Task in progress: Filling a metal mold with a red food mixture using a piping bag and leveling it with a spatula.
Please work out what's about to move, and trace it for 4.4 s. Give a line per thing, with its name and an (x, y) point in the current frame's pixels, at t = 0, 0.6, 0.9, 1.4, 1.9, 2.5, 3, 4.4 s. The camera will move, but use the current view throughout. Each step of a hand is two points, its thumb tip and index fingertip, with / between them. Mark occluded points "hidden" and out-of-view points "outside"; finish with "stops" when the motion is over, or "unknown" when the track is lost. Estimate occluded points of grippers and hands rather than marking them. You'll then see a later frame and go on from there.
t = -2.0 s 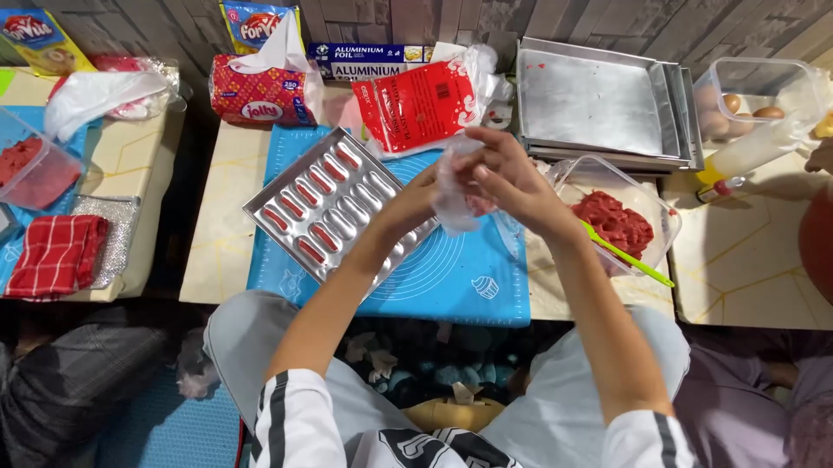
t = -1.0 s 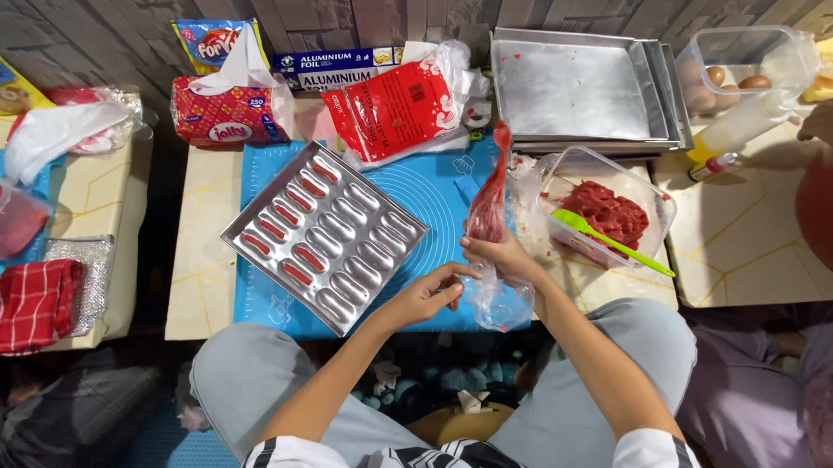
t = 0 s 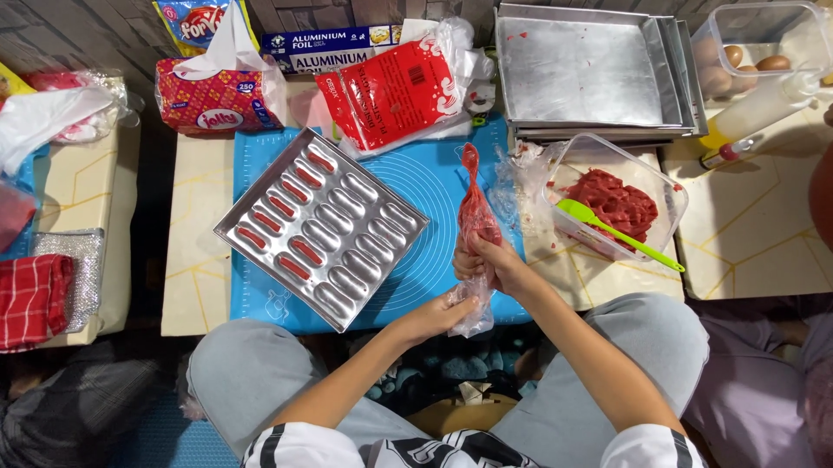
clear piping bag with red mixture: (476, 242) (490, 240) (490, 241) (496, 242) (496, 243) (504, 247) (501, 242) (495, 269)
metal mold tray with oval cavities: (320, 229) (320, 229) (320, 229) (320, 229) (320, 229) (320, 229) (320, 229) (361, 224)
left hand: (471, 304)/(483, 300) (471, 308)/(484, 298) (472, 308)/(484, 298) (473, 308)/(484, 303) (474, 312)/(481, 299) (475, 316)/(484, 300) (333, 256)/(327, 226) (355, 287)/(353, 281)
right hand: (474, 231)/(471, 251) (500, 212)/(477, 234) (496, 208)/(488, 236) (527, 195)/(486, 217) (513, 198)/(500, 232) (528, 192)/(506, 217) (505, 208)/(483, 212) (478, 233)/(466, 233)

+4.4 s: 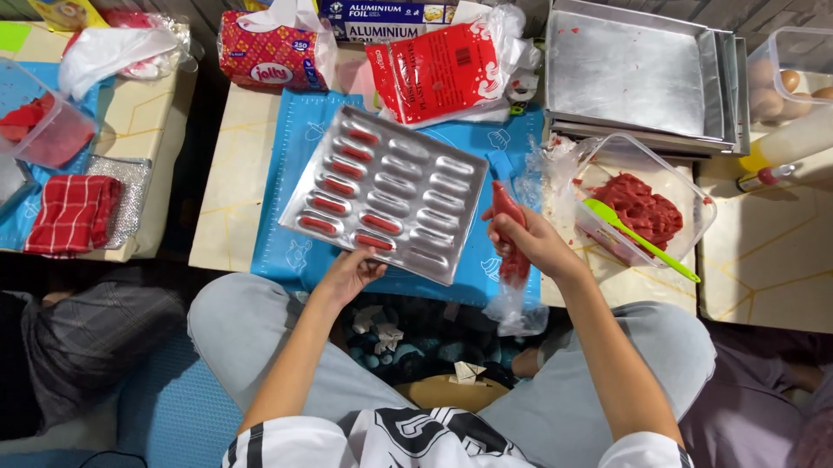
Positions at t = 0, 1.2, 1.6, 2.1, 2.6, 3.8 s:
metal mold tray with oval cavities: (387, 194) (437, 210) (436, 209) (432, 207) (428, 202) (419, 192)
left hand: (371, 254)/(370, 248) (429, 295)/(432, 267) (426, 297)/(427, 270) (427, 293)/(428, 263) (423, 290)/(428, 265) (422, 283)/(427, 262)
right hand: (502, 215)/(490, 214) (456, 244)/(470, 234) (457, 245)/(469, 233) (458, 245)/(466, 232) stops

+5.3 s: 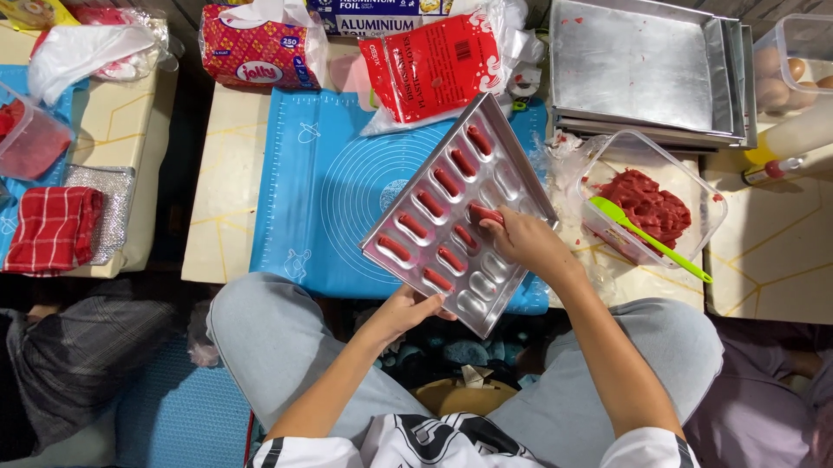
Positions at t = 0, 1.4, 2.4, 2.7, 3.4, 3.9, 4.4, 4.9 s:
clear piping bag with red mixture: (523, 235) (526, 236) (528, 237) (544, 229) (537, 226) stops
metal mold tray with oval cavities: (462, 217) (451, 209) (442, 203) (449, 208) (467, 221) (466, 220) (462, 219) (458, 214)
left hand: (441, 298)/(447, 267) (436, 293)/(442, 265) (428, 286)/(431, 256) (431, 288)/(436, 254) (440, 301)/(447, 269) (439, 300)/(445, 268) stops
right hand: (484, 222)/(496, 224) (487, 228)/(492, 224) (488, 228)/(493, 226) (506, 216)/(513, 217) (503, 210)/(514, 214) (504, 210)/(511, 211) (501, 214)/(509, 213) (498, 214)/(506, 216)

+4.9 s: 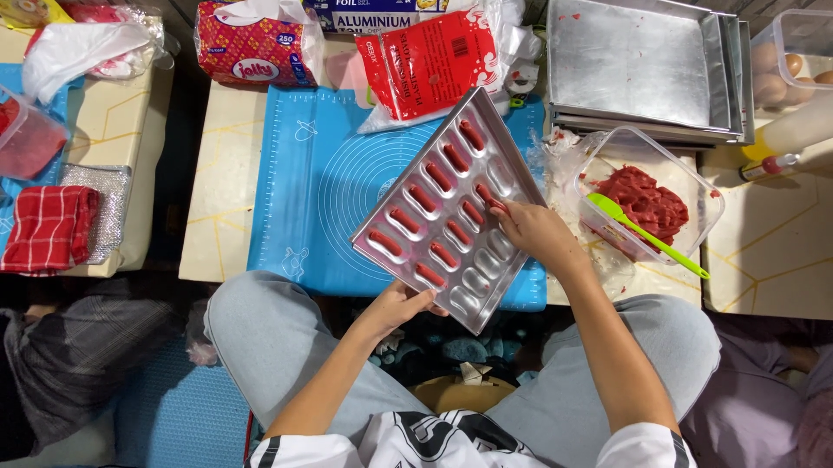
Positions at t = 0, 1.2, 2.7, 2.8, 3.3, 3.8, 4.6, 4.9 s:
clear piping bag with red mixture: (534, 226) (539, 230) (472, 275) (468, 275) (467, 282) (475, 280) (465, 282) (469, 286)
metal mold tray with oval cavities: (454, 212) (434, 201) (426, 203) stops
left hand: (435, 293)/(442, 264) (413, 266)/(409, 238) (469, 295)/(483, 289) (465, 294)/(479, 289) (468, 299)/(474, 296) (472, 304)/(478, 290) (446, 292)/(472, 291) (456, 296)/(478, 296)
right hand: (495, 211)/(503, 213) (499, 213)/(508, 216) (493, 226)/(458, 240) (487, 229)/(459, 244) (472, 231)/(459, 237) (480, 243)/(480, 240) (492, 237)/(481, 236) (484, 245)/(489, 248)

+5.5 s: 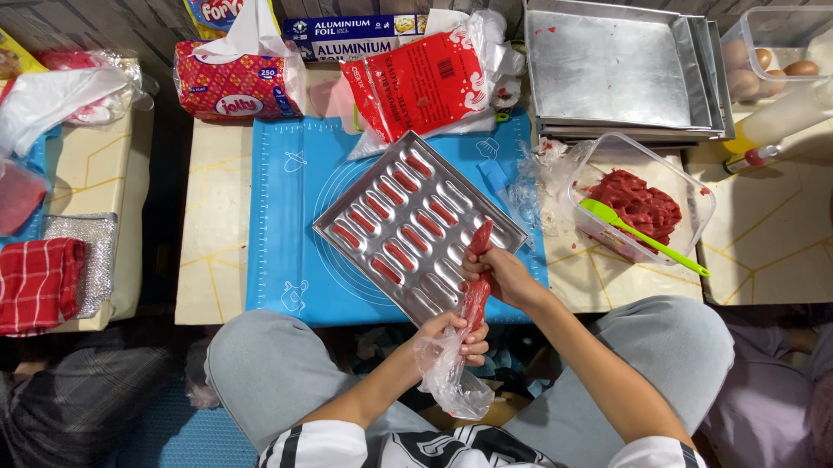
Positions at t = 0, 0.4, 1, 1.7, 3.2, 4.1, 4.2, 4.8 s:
clear piping bag with red mixture: (471, 306) (472, 302) (502, 287) (505, 279) (545, 269) stops
metal mold tray with oval cavities: (419, 230) (419, 230) (419, 230) (412, 243) (454, 244) (450, 243) stops
left hand: (461, 322)/(480, 321) (460, 315)/(472, 319) (324, 246)/(308, 254) (344, 236)/(328, 231) (408, 298)/(418, 269) (410, 298)/(416, 268) (407, 297)/(414, 269) (401, 295)/(409, 261)
right hand: (479, 262)/(473, 256) (492, 253)/(477, 240) (522, 209)/(510, 237) (506, 210)/(490, 234) (511, 221)/(524, 227) (514, 224)/(522, 228) stops

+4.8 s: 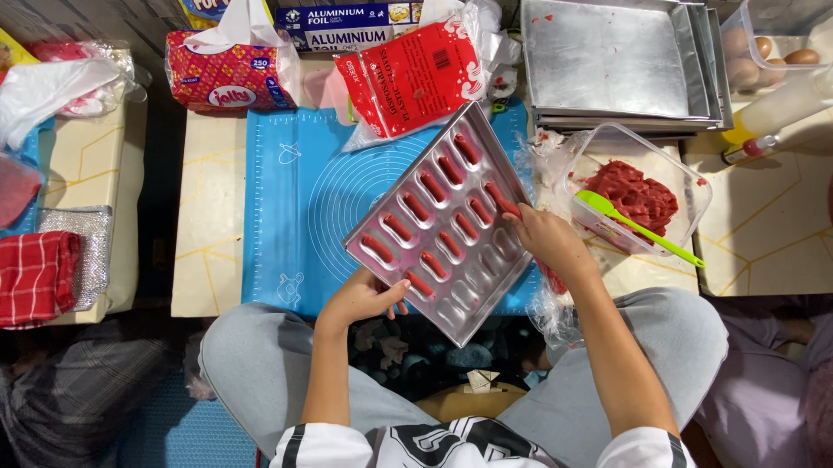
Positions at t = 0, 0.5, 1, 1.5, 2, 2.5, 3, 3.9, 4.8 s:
clear piping bag with red mixture: (545, 261) (548, 265) (554, 263) (525, 251) (517, 261) (511, 273) (505, 272) stops
metal mold tray with oval cavities: (444, 225) (442, 223) (428, 202) (409, 169) (387, 167) (374, 173) (407, 180) (413, 179) (414, 181)
left hand: (400, 284)/(408, 251) (396, 283)/(405, 250) (388, 265)/(393, 252) (374, 248)/(379, 255) (433, 255)/(420, 274) (444, 262)/(435, 273) (456, 266)/(442, 267) (455, 270)/(449, 278) (446, 267)/(445, 272)
right hand: (514, 218)/(518, 218) (517, 217)/(523, 222) (519, 221)/(523, 227) (505, 219)/(516, 225) (505, 211)/(494, 223) (470, 243)/(483, 246) (465, 251)/(470, 244) (454, 256)/(473, 254) (457, 253)/(472, 252)

